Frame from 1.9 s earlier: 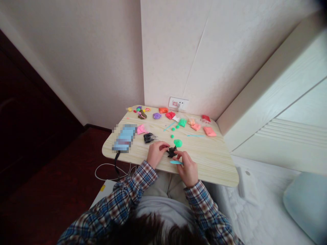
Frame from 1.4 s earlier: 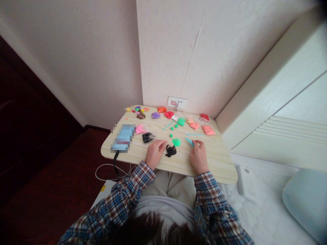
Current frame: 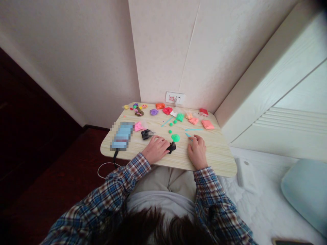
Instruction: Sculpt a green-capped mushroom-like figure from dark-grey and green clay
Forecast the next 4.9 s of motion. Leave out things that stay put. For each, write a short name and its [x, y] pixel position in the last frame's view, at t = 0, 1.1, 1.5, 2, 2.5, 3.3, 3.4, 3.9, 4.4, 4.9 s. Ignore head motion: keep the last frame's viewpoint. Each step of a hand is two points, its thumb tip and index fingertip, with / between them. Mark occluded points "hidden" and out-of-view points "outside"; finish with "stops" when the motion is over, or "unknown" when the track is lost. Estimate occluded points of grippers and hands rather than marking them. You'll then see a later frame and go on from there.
left hand: [169, 152]/[170, 149] [172, 156]/[167, 140] [164, 148]/[166, 147] [166, 147]/[167, 146] [169, 140]/[170, 140] [163, 149]/[169, 136] [162, 150]/[169, 136] [170, 151]/[168, 131] [169, 156]/[169, 136] [172, 162]/[167, 141]
right hand: [191, 145]/[189, 139] [190, 145]/[189, 139] [190, 145]/[189, 139] [191, 145]/[189, 138] [192, 145]/[189, 139] [186, 149]/[172, 140] [186, 149]/[172, 140] [187, 152]/[174, 143] [185, 157]/[174, 145] [183, 160]/[174, 146]

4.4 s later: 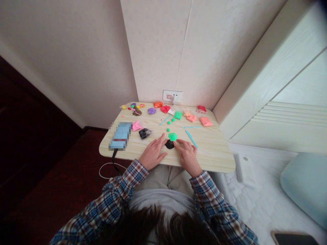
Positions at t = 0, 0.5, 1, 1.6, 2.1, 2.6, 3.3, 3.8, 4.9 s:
dark-grey clay mushroom figure with green cap: [171, 142] [171, 142] [171, 142] [171, 142] [172, 142] [172, 142] [171, 143] [171, 142] [180, 133]
left hand: [167, 154]/[166, 134] [170, 159]/[165, 139] [172, 161]/[166, 139] [172, 157]/[166, 135] [170, 155]/[162, 132] [170, 156]/[166, 135] [172, 160]/[167, 137] [171, 158]/[165, 136] [165, 146]/[161, 130]
right hand: [184, 154]/[172, 143] [181, 158]/[172, 144] [182, 159]/[174, 145] [183, 154]/[173, 143] [183, 149]/[170, 140] [184, 152]/[172, 143] [173, 144]/[171, 139] [174, 146]/[172, 142] [176, 135]/[173, 133]

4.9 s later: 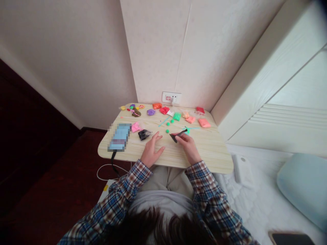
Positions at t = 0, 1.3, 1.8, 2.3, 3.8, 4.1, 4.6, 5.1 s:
dark-grey clay mushroom figure with green cap: [179, 135] [174, 135] [169, 139] [174, 142] stops
left hand: [164, 147]/[160, 132] [168, 143]/[173, 142] [168, 151]/[168, 140] [173, 160]/[173, 146] [171, 154]/[171, 141] [171, 155]/[171, 142] [173, 159]/[170, 145] [174, 156]/[171, 142]
right hand: [175, 136]/[172, 135] [177, 142]/[175, 138] [177, 142]/[173, 142] [187, 153]/[176, 142] [187, 148]/[173, 140] [188, 150]/[175, 141] [182, 155]/[175, 145] [182, 158]/[174, 145]

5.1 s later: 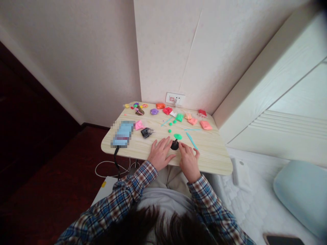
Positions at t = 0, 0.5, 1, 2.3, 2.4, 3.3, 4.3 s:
left hand: [176, 156]/[173, 142] [175, 154]/[173, 143] [173, 153]/[174, 142] [176, 144]/[175, 141] [176, 146]/[175, 140] [174, 151]/[175, 141] [153, 136]/[149, 124]
right hand: [183, 157]/[176, 145] [184, 155]/[176, 143] [188, 151]/[176, 141] [192, 144]/[185, 138] [191, 144]/[185, 138] [186, 152]/[176, 142] [195, 151]/[189, 142]

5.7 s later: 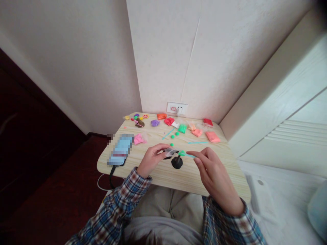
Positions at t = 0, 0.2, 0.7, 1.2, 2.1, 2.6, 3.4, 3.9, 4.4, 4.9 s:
teal plastic sculpting knife: [188, 156] [186, 152] [181, 152] [177, 158] [174, 169] [177, 172] [191, 153] [185, 158] [181, 157] [192, 155]
plastic bag of dark-grey clay: [170, 153] [170, 153] [172, 155] [169, 156] [170, 158] [173, 160] [167, 159] stops
left hand: [172, 152]/[173, 149] [172, 151]/[175, 149] [173, 157]/[173, 151] [171, 163]/[168, 153] [173, 160]/[165, 158] [175, 159]/[168, 157] [163, 159]/[163, 156] [166, 162]/[160, 160] stops
right hand: [193, 158]/[186, 154] [191, 155]/[184, 151] [190, 155]/[183, 156] [182, 160]/[181, 167] [175, 167]/[176, 179] [180, 172]/[179, 180] [180, 161]/[176, 155] [172, 165]/[168, 159] [167, 163]/[167, 160] [178, 158]/[175, 151]

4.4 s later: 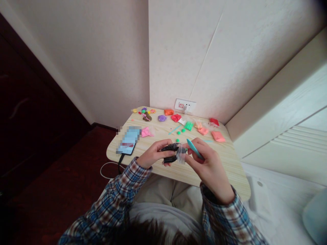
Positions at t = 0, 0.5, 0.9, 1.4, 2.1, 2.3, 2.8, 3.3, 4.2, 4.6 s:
teal plastic sculpting knife: [195, 149] [205, 148] [200, 147] [197, 150] [259, 156] [219, 164] [195, 165] [189, 170] [206, 149] [206, 149]
plastic bag of dark-grey clay: [173, 153] [174, 152] [174, 153] [175, 155] [151, 141] [156, 140] [158, 141] stops
small piece of dark-grey clay: hidden [187, 147] [188, 149] [187, 154] [239, 154] [210, 164] [192, 162] [189, 165] [185, 165] [182, 165]
left hand: [178, 153]/[172, 153] [177, 152]/[172, 151] [177, 153]/[172, 153] [180, 155]/[174, 155] [154, 139]/[153, 136] [153, 143]/[159, 133] [158, 143]/[162, 134] [188, 167]/[186, 161] [185, 163]/[187, 164] [184, 167]/[182, 163]
right hand: [179, 153]/[178, 152] [189, 150]/[186, 144] [189, 153]/[188, 147] [183, 157]/[182, 153] [238, 156]/[232, 150] [211, 163]/[206, 160] [193, 166]/[191, 163] [190, 168]/[185, 164] [184, 167]/[183, 165] [182, 165]/[181, 167]

